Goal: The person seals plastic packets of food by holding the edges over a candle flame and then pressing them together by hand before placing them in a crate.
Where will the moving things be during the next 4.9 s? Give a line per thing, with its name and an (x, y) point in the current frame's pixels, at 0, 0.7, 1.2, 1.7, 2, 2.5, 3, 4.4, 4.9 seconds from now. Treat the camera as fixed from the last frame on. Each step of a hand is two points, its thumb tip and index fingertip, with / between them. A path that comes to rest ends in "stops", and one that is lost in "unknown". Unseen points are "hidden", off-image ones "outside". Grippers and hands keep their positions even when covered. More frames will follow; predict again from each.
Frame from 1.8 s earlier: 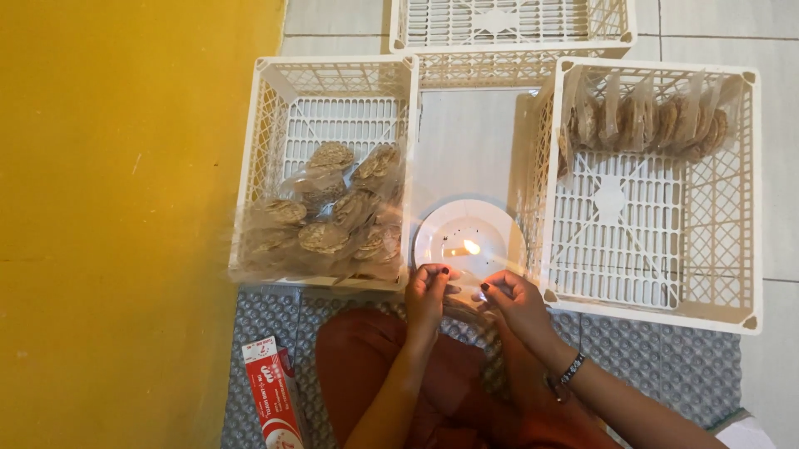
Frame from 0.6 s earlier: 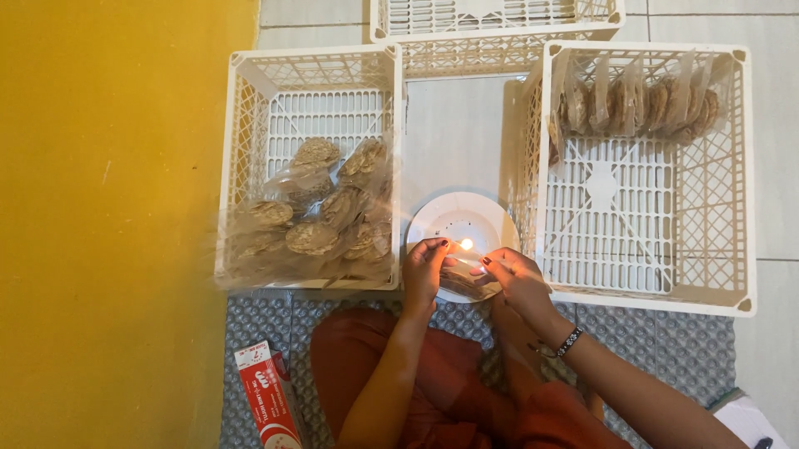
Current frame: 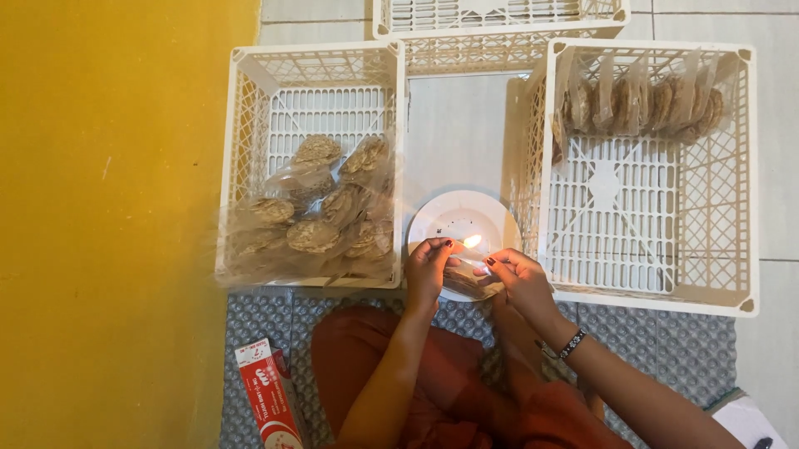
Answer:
clear plastic packet of round crackers: (467, 276) (465, 276) (462, 290) (463, 345) (482, 389) (487, 401) (485, 400) (483, 395) (480, 390)
left hand: (450, 245)/(453, 243) (444, 244)/(446, 242) (435, 274)/(438, 273) (452, 378)/(426, 344) (485, 426)/(461, 412) outside outside (485, 444)/(458, 398) (437, 349)/(447, 315)
right hand: (493, 261)/(486, 267) (489, 260)/(488, 270) (486, 290)/(482, 289) (497, 353)/(496, 352) (519, 417)/(518, 404) (535, 420)/(528, 421) (526, 423)/(527, 421) (518, 415)/(516, 419) (514, 419)/(515, 419)

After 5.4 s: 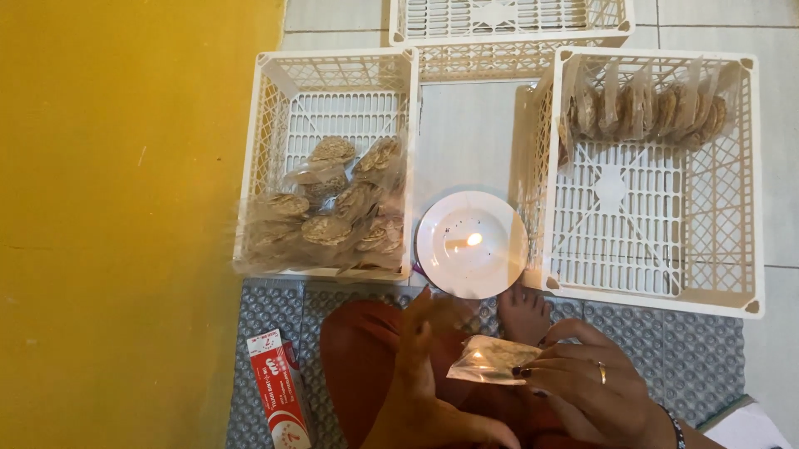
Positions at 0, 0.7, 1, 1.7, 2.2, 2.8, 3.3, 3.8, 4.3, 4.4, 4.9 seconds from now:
clear plastic packet of round crackers: (497, 360) (501, 358) (502, 348) (510, 358) (507, 354) (498, 355) (487, 345) (497, 339) (488, 335) (490, 333) (502, 342)
left hand: (515, 436)/(423, 302) (501, 388)/(496, 337) (486, 362)/(494, 347) (494, 364)/(503, 355) (493, 354)/(504, 344) (484, 361)/(490, 327) (436, 330)/(485, 306) (480, 327)/(481, 315) (465, 313)/(456, 312) (466, 317)/(456, 313) (405, 325)/(405, 315)
right hand: (525, 384)/(529, 383) (523, 369)/(519, 369) (513, 357)/(510, 356) (524, 353)/(515, 348) (521, 346)/(516, 347) (526, 348)/(514, 345) (524, 317)/(511, 318) (522, 314)/(511, 314) (499, 319)/(494, 306) (506, 346)/(479, 317) (510, 344)/(495, 331)

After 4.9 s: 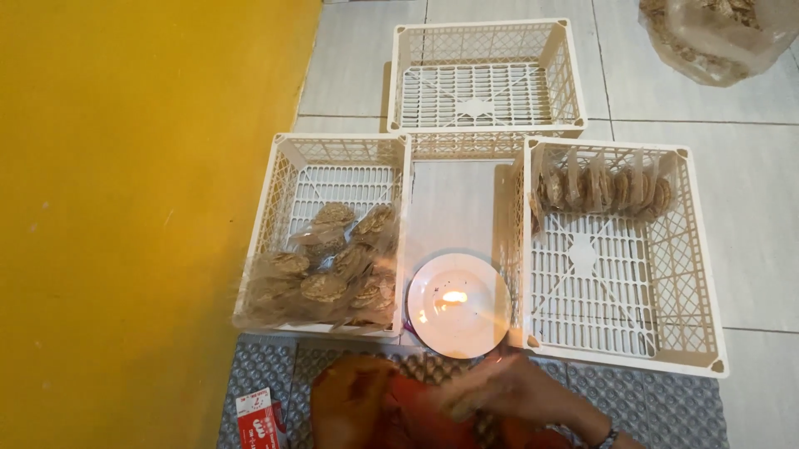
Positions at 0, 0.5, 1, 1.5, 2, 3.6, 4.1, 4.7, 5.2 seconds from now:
clear plastic packet of round crackers: (472, 393) (598, 230) (564, 214) (553, 210) (547, 235) stops
clear plastic packet of round crackers: (321, 237) (321, 237) (321, 237) (321, 237) hidden (356, 242) (499, 369) (451, 401) (454, 399)
left hand: (385, 380)/(385, 371) (498, 341)/(501, 331) (501, 344)/(506, 333) (513, 349)/(516, 339) (511, 351)/(518, 344) (510, 344)/(519, 336) unknown
right hand: (482, 401)/(469, 389) (586, 252)/(586, 246) (562, 242)/(570, 238) (547, 246)/(559, 218) (576, 251)/(574, 245) (351, 236)/(344, 225) (499, 361)/(499, 344) (493, 425)/(477, 417) (492, 408)/(474, 408)

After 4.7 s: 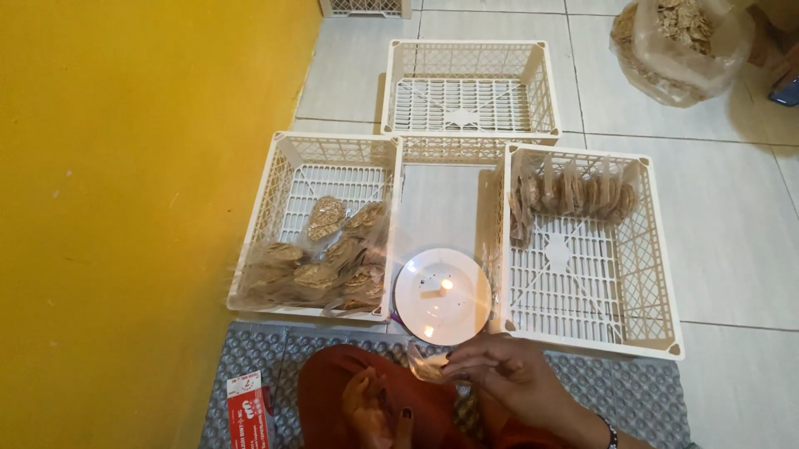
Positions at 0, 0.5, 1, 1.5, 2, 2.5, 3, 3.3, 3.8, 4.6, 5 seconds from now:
clear plastic packet of round crackers: (432, 367) (435, 366) (443, 366) (445, 366) (458, 353) (450, 342) (453, 338) (452, 340) (453, 335) stops
left hand: (404, 411)/(364, 380) (419, 384)/(424, 352) (412, 373)/(422, 358) (413, 375)/(422, 364) (432, 359)/(439, 335) (419, 340)/(421, 329) (420, 330)/(430, 325) (421, 330)/(428, 324) (431, 335)/(435, 325) (456, 331)/(450, 333) (453, 311)/(450, 323)
right hand: (467, 371)/(453, 363) (467, 362)/(451, 360) (466, 353)/(456, 345) (465, 355)/(459, 350) (475, 332)/(465, 328) (482, 326)/(476, 318) (481, 321)/(481, 306) (481, 318)/(476, 309) (482, 320)/(476, 314) (466, 328)/(462, 325) (465, 306)/(458, 312)

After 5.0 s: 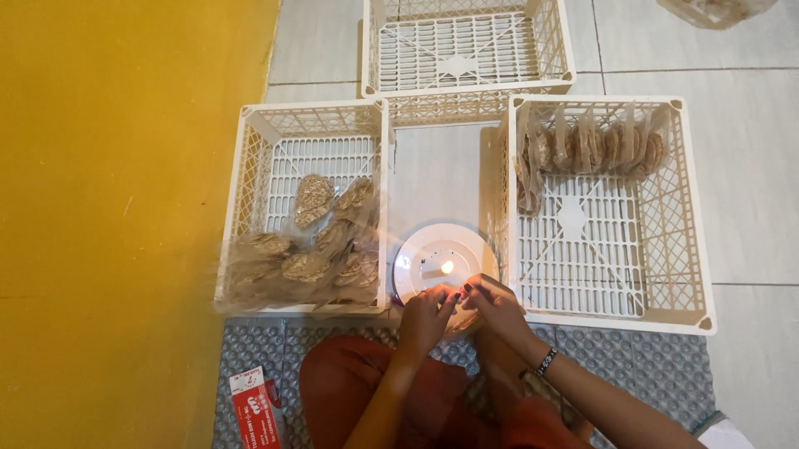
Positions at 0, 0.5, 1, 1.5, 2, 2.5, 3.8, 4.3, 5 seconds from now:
left hand: (454, 295)/(451, 307) (449, 284)/(448, 295) (448, 285)/(449, 287) (445, 287)/(445, 287) (444, 293)/(447, 295) (445, 314)/(447, 312) (453, 297)/(451, 300) (443, 297)/(444, 302) (443, 285)/(445, 291)
right hand: (466, 288)/(459, 295) (465, 271)/(464, 276) (464, 269)/(463, 275) (463, 271)/(460, 276) (460, 277)/(458, 283) (472, 301)/(462, 300) (475, 280)/(468, 280) (472, 282)/(470, 292) (473, 271)/(474, 281)

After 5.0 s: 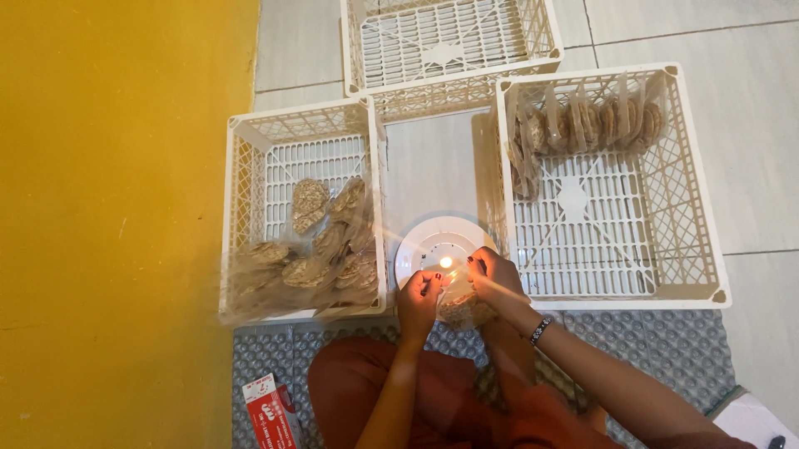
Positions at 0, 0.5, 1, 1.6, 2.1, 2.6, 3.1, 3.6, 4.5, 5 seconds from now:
clear plastic packet of round crackers: (459, 304) (459, 305) (457, 306) (452, 308) (451, 308) (451, 305) (452, 307) (456, 316) (474, 345) (433, 350)
left hand: (440, 277)/(443, 282) (435, 279)/(440, 284) (431, 282)/(436, 287) (426, 290)/(431, 294) (427, 287)/(432, 291) (427, 285)/(432, 290) (428, 287)/(434, 292) (438, 310)/(438, 305) (425, 332)/(429, 311) (375, 341)/(376, 317)
right hand: (469, 259)/(472, 270) (471, 261)/(472, 271) (464, 263)/(466, 275) (460, 271)/(462, 283) (461, 266)/(463, 278) (459, 267)/(461, 279) (461, 268)/(463, 279) (471, 295)/(467, 299) (502, 330)/(491, 322) (444, 302)/(439, 301)

